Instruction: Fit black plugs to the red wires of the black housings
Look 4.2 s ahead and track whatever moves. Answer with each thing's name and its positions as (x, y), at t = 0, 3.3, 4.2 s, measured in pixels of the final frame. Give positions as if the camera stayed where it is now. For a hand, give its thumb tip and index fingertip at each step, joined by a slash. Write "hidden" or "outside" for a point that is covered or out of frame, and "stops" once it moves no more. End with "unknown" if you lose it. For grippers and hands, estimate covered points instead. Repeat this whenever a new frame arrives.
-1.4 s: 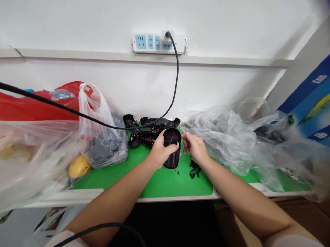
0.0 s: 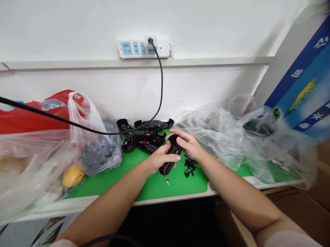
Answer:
right hand: (178, 140)/(170, 131) (171, 123)/(166, 119) (177, 125)/(173, 133)

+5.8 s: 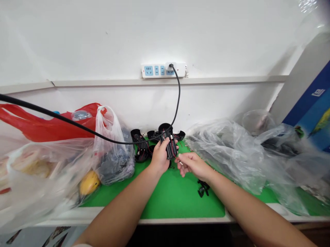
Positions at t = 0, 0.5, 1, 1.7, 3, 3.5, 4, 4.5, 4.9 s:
black plastic housing with red wires: (168, 141) (170, 142) (168, 141) (170, 147) (169, 150) (170, 152) (172, 150) (173, 153) (174, 154)
small black plug: hidden hidden hidden hidden hidden (195, 169) (195, 167) (189, 147) (191, 147)
left hand: (170, 138)/(171, 138) (174, 141)/(174, 140) (172, 140)/(173, 139) (175, 144)/(176, 142) (173, 143)/(173, 144) (175, 144)/(174, 143) (177, 147)/(175, 142) (178, 148)/(176, 143) (180, 149)/(178, 143)
right hand: (179, 154)/(178, 163) (188, 143)/(183, 153) (198, 161)/(203, 164) (199, 173)/(199, 172) (200, 175)/(198, 173) (201, 172)/(199, 174) (199, 171)/(200, 174) (190, 153)/(189, 148) (194, 150)/(191, 144)

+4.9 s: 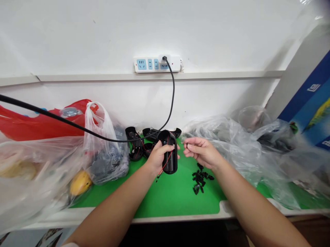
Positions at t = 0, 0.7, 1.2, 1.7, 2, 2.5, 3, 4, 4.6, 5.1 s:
small black plug: (185, 145) (185, 145) (181, 148) (181, 149) (181, 148) (181, 150) (180, 149) (181, 150) (179, 151) (178, 149)
right hand: (188, 147)/(185, 142) (189, 143)/(188, 143) (182, 149)/(180, 146) (181, 150)/(179, 151) (182, 149)/(180, 148) (182, 151)/(180, 150) (181, 151)/(181, 149) (183, 150)/(182, 149) (180, 151)/(180, 151) (178, 151)/(177, 158)

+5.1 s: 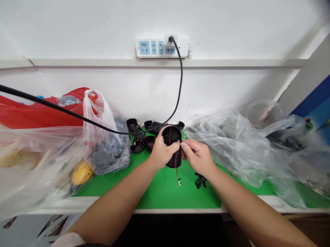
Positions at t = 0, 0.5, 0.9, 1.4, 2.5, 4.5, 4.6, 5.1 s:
black plastic housing with red wires: (173, 146) (173, 147) (175, 149) (176, 150) (185, 144) hidden hidden hidden
black plastic housing with red wires: (156, 127) (156, 127) (156, 127) (156, 127) (156, 127) (178, 126) (184, 142) (192, 144)
left hand: (180, 143)/(175, 130) (180, 144)/(175, 129) (183, 147)/(178, 133) (184, 146)/(177, 138) (194, 152)/(194, 143) unknown
right hand: (182, 145)/(180, 152) (181, 149)/(176, 151) (184, 152)/(178, 153) (188, 139)/(182, 138) (188, 142)/(186, 130) (181, 115)/(174, 124) (187, 129)/(179, 141) (200, 127)/(195, 139)

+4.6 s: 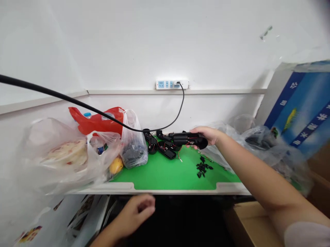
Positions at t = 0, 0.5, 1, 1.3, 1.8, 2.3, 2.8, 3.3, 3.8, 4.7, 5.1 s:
black plastic housing with red wires: (189, 140) (194, 143) (183, 139) (182, 140) (182, 144) (182, 146) (183, 147) (182, 150) (181, 149) (179, 148) (179, 148)
small black plug: hidden hidden hidden hidden hidden hidden (212, 167) (209, 165) (210, 151) (187, 141) (187, 140)
left hand: (153, 207)/(153, 208) (197, 148)/(195, 145) (187, 142)/(184, 141) (187, 142)/(183, 140) (186, 142)/(184, 141) (187, 143)/(184, 141) (187, 144)/(185, 143) (186, 144)/(186, 145) (185, 143)/(185, 144) (183, 141)/(182, 141) (184, 141)/(182, 141)
right hand: (190, 132)/(186, 140) (199, 131)/(196, 140) (196, 150)/(195, 153) (195, 153)/(196, 153) (193, 157)/(193, 158) (211, 152)/(210, 157) (214, 169)/(213, 168) (211, 167)/(209, 169) (209, 152)/(206, 149) (188, 142)/(187, 137) (187, 143)/(186, 139)

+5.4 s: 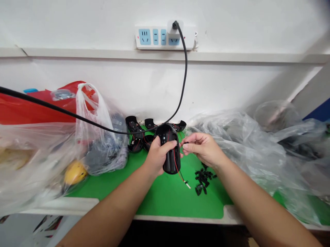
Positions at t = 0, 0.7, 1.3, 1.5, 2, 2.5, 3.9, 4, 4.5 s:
black plastic housing with red wires: (170, 149) (172, 149) (172, 149) (172, 148) (171, 149) (169, 150) (170, 150) (169, 148) (184, 162)
left hand: (178, 142)/(172, 138) (181, 145)/(173, 134) (178, 145)/(171, 129) (178, 145)/(171, 129) (178, 145)/(171, 131) (176, 145)/(170, 132) (177, 146)/(171, 135) (177, 144)/(170, 135) (192, 160)/(189, 151)
right hand: (184, 148)/(186, 143) (184, 144)/(181, 146) (183, 144)/(182, 144) (183, 144)/(181, 144) (181, 145)/(180, 145) (178, 150)/(173, 153) (177, 152)/(173, 150) (178, 149)/(174, 149) (192, 135)/(180, 129)

